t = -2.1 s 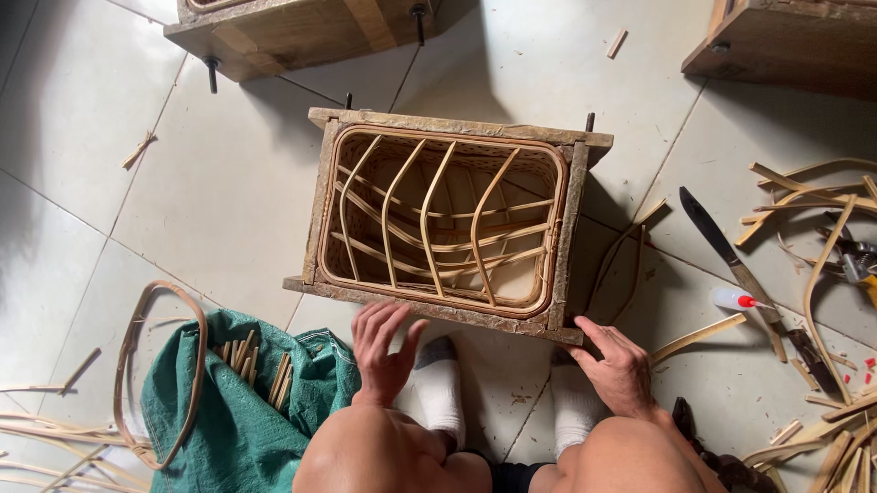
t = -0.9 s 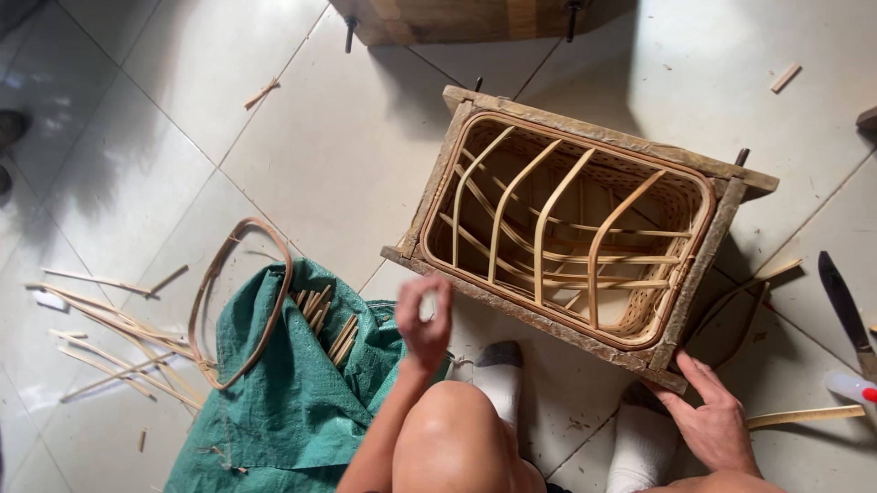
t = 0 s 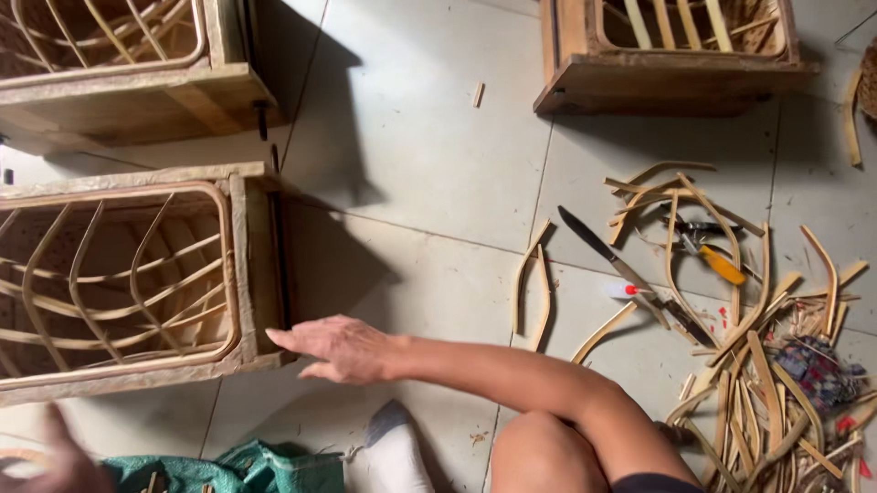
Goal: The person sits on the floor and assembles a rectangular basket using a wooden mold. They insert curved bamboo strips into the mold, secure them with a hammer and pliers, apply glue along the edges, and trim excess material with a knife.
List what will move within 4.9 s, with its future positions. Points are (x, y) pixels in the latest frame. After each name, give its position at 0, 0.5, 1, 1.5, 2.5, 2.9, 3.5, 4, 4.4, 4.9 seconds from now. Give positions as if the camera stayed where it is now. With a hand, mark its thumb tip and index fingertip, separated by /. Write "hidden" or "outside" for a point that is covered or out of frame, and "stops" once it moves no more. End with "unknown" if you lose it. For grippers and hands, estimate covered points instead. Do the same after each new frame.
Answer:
pale wooden mold with basket: (123, 281) (175, 285) (228, 260) stops
brown wooden mold with basket: (674, 48) (674, 48) (674, 48) (674, 48) (674, 48) (674, 48) (674, 48) (674, 48) (699, 23) (690, 48)
long knife with wooden handle: (610, 257) (610, 257) (610, 257) (610, 257) (725, 223) (729, 269) (723, 235) (749, 255) stops
yellow-handled pruning shears: (710, 251) (710, 251) (691, 252) (760, 298) (792, 272) stops
bunch of curved bamboo strips: (532, 288) (532, 288) (532, 288) (532, 288) (532, 288) (532, 288) (532, 288) (615, 310) (659, 300) (659, 300)
pale bent bamboo strip: (719, 219) (719, 219) (719, 219) (779, 243) (830, 230) stops
left hand: (82, 403)/(40, 407) (338, 353)/(254, 346) (326, 356)/(273, 331) (325, 350)/(279, 327) (328, 339)/(275, 312) (334, 342)/(280, 310) (486, 290)/(460, 266) (609, 300)/(597, 295) (557, 282)/(537, 275) (514, 247)/(494, 239)
right hand: (307, 379)/(273, 329) (608, 293)/(605, 285) (678, 276)/(698, 250) (736, 311)/(752, 301) (730, 263)/(733, 251) (757, 293)/(751, 292) (737, 273)/(736, 260) (744, 202)/(759, 188) (608, 46)/(633, 45) (602, 117)/(623, 123)

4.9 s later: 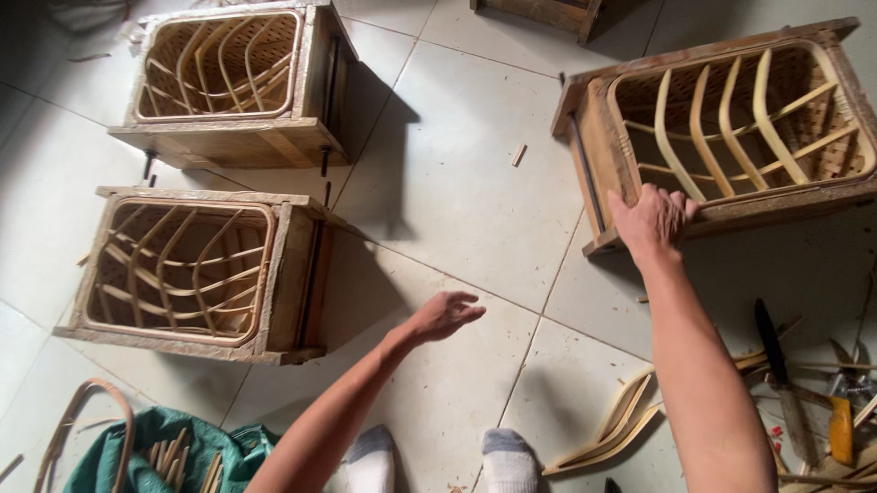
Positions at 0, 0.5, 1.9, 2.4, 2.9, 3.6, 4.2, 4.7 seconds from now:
brown wooden mold with basket: (726, 134) (586, 275) (539, 294) (539, 294) (532, 297) (546, 293) (545, 290) (544, 277)
hammer: hidden hidden outside outside (589, 465) (464, 420) (390, 392) (378, 323)
left hand: (483, 309)/(476, 298) (448, 357)/(465, 307) outside (388, 413)/(379, 382) (438, 407)/(443, 373) (401, 347)/(413, 331) (383, 340)/(414, 338) (387, 342)/(416, 343)
right hand: (610, 195)/(637, 204) (518, 384)/(536, 358) outside outside outside/(607, 473) (517, 466)/(514, 424) (466, 428)/(450, 386) (447, 354)/(439, 322)

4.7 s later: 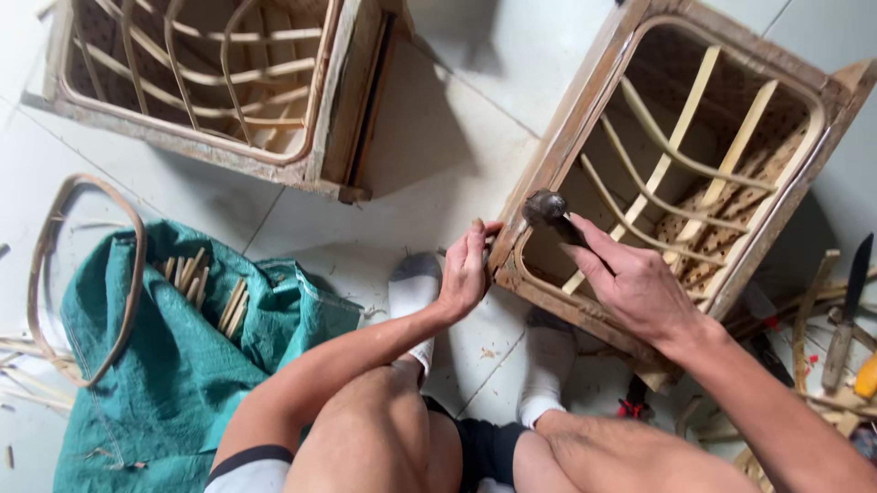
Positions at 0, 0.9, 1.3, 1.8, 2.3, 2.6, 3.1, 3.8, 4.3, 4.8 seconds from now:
brown wooden mold with basket: (678, 178) (669, 183) (665, 197) (663, 196) (660, 203) (659, 205) (677, 203) (700, 219) (688, 204) (702, 201)
hammer: (559, 222) (594, 159) (675, 79) (641, 70) (860, 20) (766, 59) (672, 25) (616, 188) (861, 160) (819, 231)
left hand: (476, 225)/(497, 228) (506, 238)/(499, 219) (521, 246)/(509, 213) (519, 244)/(510, 212) (535, 318)/(547, 287) (532, 320)/(549, 289) (540, 317)/(553, 285) (545, 325)/(577, 301) (535, 311)/(592, 303) (548, 312)/(589, 290)
right hand: (580, 258)/(571, 217) (602, 189)/(599, 155) (672, 117)/(668, 83) (656, 93)/(645, 85) (856, 46)/(821, 70) (769, 86)/(749, 110) (686, 62)/(673, 82) (631, 226)/(633, 190) (865, 183)/(838, 181) (814, 259)/(796, 246)

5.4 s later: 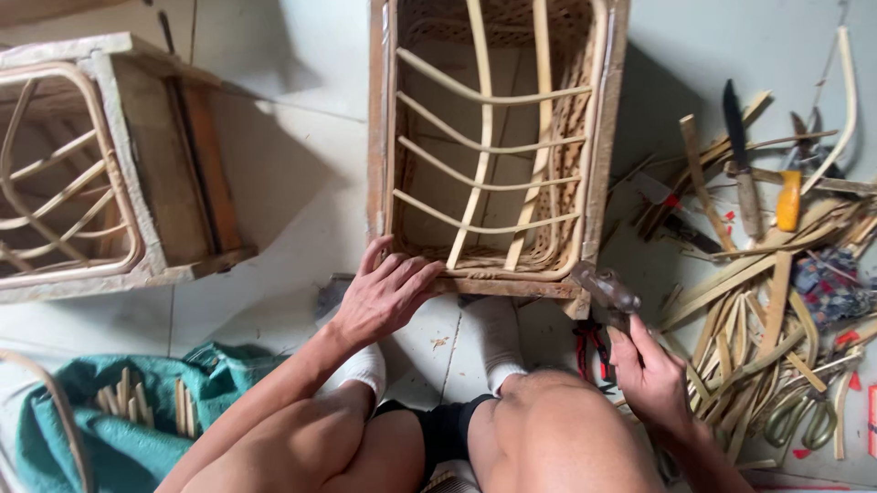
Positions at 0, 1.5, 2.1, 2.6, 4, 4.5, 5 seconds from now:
brown wooden mold with basket: (493, 137) (482, 136) (480, 130) (480, 130) (468, 111) (469, 117) (468, 120)
hammer: (614, 304) (669, 305) (643, 317) stops
red-handled pliers: (589, 345) (589, 345) (589, 345) (595, 322) (425, 18) (429, 72) (418, 71)
left hand: (435, 293)/(440, 262) (335, 244)/(346, 225) (321, 367)/(307, 366) (336, 308)/(330, 316) (365, 67)/(354, 46) (371, 119)/(358, 89) (371, 114)/(354, 85)
right hand: (617, 331)/(627, 305) (650, 332)/(666, 321) (629, 336)/(648, 323) (577, 353)/(616, 321) (478, 50)/(482, 68) (489, 113)/(510, 115) (469, 110)/(476, 113)

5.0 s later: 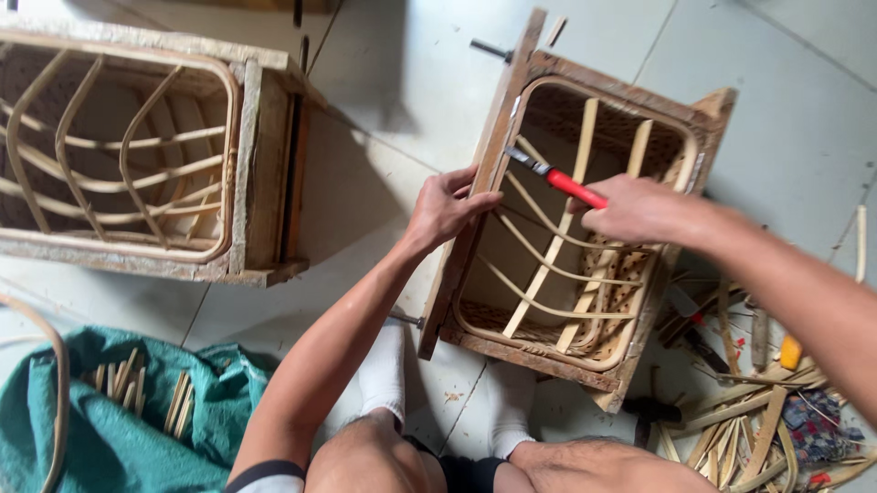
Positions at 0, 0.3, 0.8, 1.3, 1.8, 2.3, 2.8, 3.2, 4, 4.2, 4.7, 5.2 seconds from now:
brown wooden mold with basket: (578, 226) (579, 219) (560, 254) (566, 246) (580, 237) (601, 228) (587, 235) (598, 240) (595, 230) (595, 225) (604, 222) (590, 243)
hammer: (647, 418) (647, 418) (647, 418) (647, 418) (647, 418) (647, 418) (647, 418) (647, 418) (662, 402) (505, 340) (493, 285) (679, 341)
red-handled pliers: (559, 179) (655, 203) (642, 194) (646, 189) (610, 132) (738, 369) (608, 436) stops
left hand: (500, 197)/(479, 163) (499, 176)/(486, 152) (553, 139)/(595, 111) (529, 132)/(576, 95) (522, 132)/(513, 108) (459, 282)/(465, 261) (460, 309)/(453, 279) (461, 313)/(454, 289) (452, 353)/(436, 279) (452, 354)/(435, 279) (452, 356)/(434, 282) (471, 370)/(481, 321)
right hand: (592, 223)/(590, 224) (657, 255)/(631, 226) (641, 222)/(619, 204) (637, 212)/(618, 218) (600, 163)/(598, 193) (708, 384)/(705, 395) (589, 442)/(593, 442) (557, 468)/(559, 457) (589, 434)/(597, 403) (544, 383)/(539, 348) (519, 329)/(506, 285) (674, 386)/(666, 377)

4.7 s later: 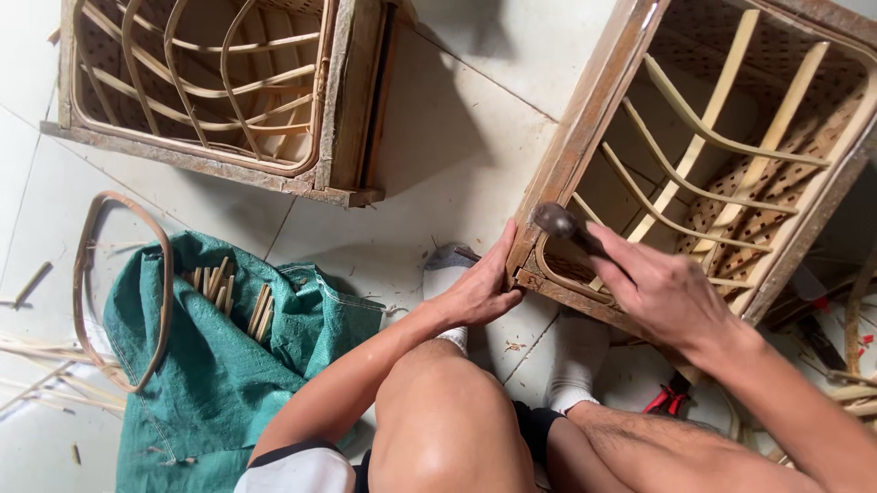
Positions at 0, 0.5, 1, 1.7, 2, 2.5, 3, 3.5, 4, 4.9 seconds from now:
brown wooden mold with basket: (713, 164) (693, 183) (679, 172) (688, 183) (688, 174) (682, 187) (689, 195) (673, 181) (689, 195) (651, 192)
hammer: (569, 230) (794, 316) (679, 398) (681, 382) (697, 339) (833, 193) (856, 61) (714, 383) (686, 384) (663, 397)
left hand: (518, 298)/(507, 221) (540, 310)/(558, 257) (563, 312)/(579, 279) (558, 308)/(616, 300) (574, 315)/(608, 278) (572, 322)/(606, 287) (577, 323)/(606, 286) (569, 322)/(591, 283) (575, 204)/(603, 186) (576, 156)/(557, 86)
right hand: (601, 269)/(590, 222) (775, 354)/(764, 345) (683, 418)/(681, 415) (698, 430)/(716, 387) (724, 379)/(725, 365) (855, 229)/(852, 204) (875, 90)/(849, 83) (710, 405)/(728, 401) (681, 404)/(696, 397) (783, 288)/(753, 313)

